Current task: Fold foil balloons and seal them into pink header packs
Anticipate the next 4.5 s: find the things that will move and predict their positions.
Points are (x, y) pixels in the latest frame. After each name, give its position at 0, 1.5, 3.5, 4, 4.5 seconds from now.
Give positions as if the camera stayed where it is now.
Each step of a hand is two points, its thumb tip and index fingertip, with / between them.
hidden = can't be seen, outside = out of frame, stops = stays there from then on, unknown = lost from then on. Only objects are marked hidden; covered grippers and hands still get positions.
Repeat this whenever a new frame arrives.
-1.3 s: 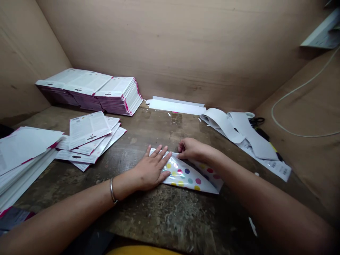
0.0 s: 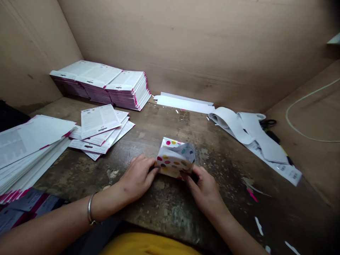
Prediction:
polka-dot foil birthday balloon: (175, 158) (177, 159) (162, 172) (197, 165) (232, 158)
white and pink header pack: (31, 140) (31, 140) (31, 140) outside (133, 175)
left hand: (157, 168)/(158, 169) (169, 183)/(178, 163) (150, 181)/(153, 175) (9, 160)/(18, 163) (145, 185)/(153, 181)
right hand: (185, 174)/(184, 174) (189, 177)/(177, 162) unknown

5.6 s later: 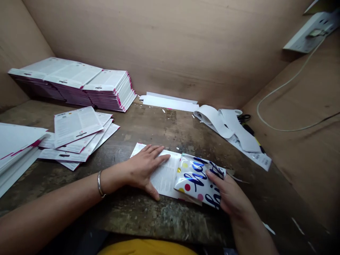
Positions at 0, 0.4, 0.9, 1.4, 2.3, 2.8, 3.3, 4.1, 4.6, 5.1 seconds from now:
polka-dot foil birthday balloon: (200, 181) (180, 184) (204, 184) (190, 186) hidden hidden hidden hidden hidden hidden
white and pink header pack: (164, 172) (154, 163) (163, 175) (166, 179) (162, 184) (159, 175) (157, 173) stops
left hand: (157, 199)/(170, 158) (157, 198)/(168, 156) (158, 202)/(167, 154) (157, 209)/(171, 159) (149, 211)/(172, 166) (155, 189)/(163, 169) (147, 192)/(156, 173) stops
right hand: (201, 171)/(201, 167) (185, 170)/(182, 165) (210, 171)/(206, 167) (190, 178)/(197, 185) (190, 173)/(189, 179) (175, 186)/(170, 184) (161, 187)/(156, 186) (164, 191)/(158, 192) (165, 187)/(159, 188) (156, 184)/(156, 189)

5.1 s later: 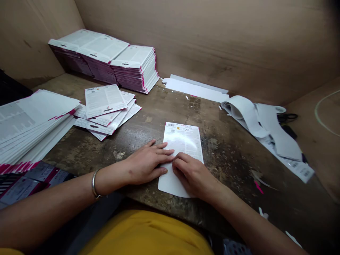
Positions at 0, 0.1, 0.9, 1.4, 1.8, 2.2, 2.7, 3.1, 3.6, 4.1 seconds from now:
white and pink header pack: (182, 157) (180, 156) (178, 158) (174, 165) (172, 167) (171, 162) (170, 161) (174, 160) (188, 155) (187, 157)
left hand: (165, 170)/(176, 159) (163, 168)/(174, 158) (168, 197)/(173, 179) (159, 220)/(170, 188) (158, 200)/(163, 198) (156, 183)/(155, 175) (156, 180)/(158, 154) (156, 182)/(156, 152) (191, 177)/(187, 164) (193, 181)/(188, 166)
right hand: (177, 168)/(175, 172) (199, 182)/(197, 189) (185, 199)/(186, 178) (179, 223)/(181, 189) (182, 211)/(178, 201) (185, 186)/(190, 188) (182, 172)/(193, 165) (187, 166)/(194, 169) (212, 190)/(204, 173) (213, 195)/(220, 183)

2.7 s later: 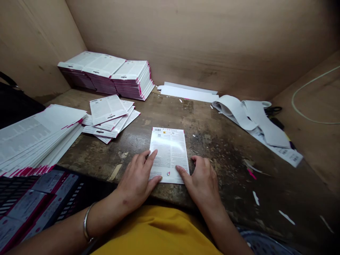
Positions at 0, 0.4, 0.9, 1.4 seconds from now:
white and pink header pack: (169, 156) (172, 155) (182, 147) (182, 150)
left hand: (158, 174)/(157, 151) (158, 175)/(155, 148) (185, 164)/(183, 155) (187, 167)/(184, 158)
right hand: (180, 166)/(190, 158) (184, 159)/(190, 161) (203, 172)/(197, 162) (206, 179)/(211, 168)

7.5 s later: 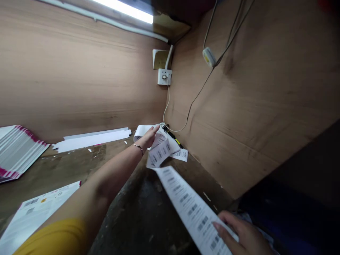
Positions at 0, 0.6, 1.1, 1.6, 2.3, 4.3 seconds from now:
long strip of barcode labels: hidden (166, 194) (184, 186) (175, 185) (165, 197) (190, 191)

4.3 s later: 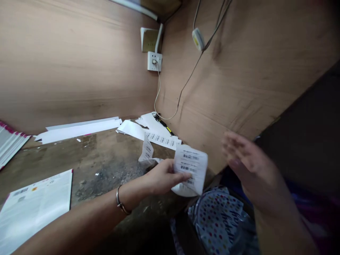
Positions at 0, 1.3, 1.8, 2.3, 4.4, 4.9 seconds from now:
long strip of barcode labels: (178, 166) hidden (173, 182) (165, 176) hidden hidden
small white barcode sticker: hidden hidden hidden hidden outside (330, 49)
left hand: (193, 178)/(199, 177) (133, 169)/(136, 169) (145, 166)/(152, 168) (163, 159)/(170, 159) unknown

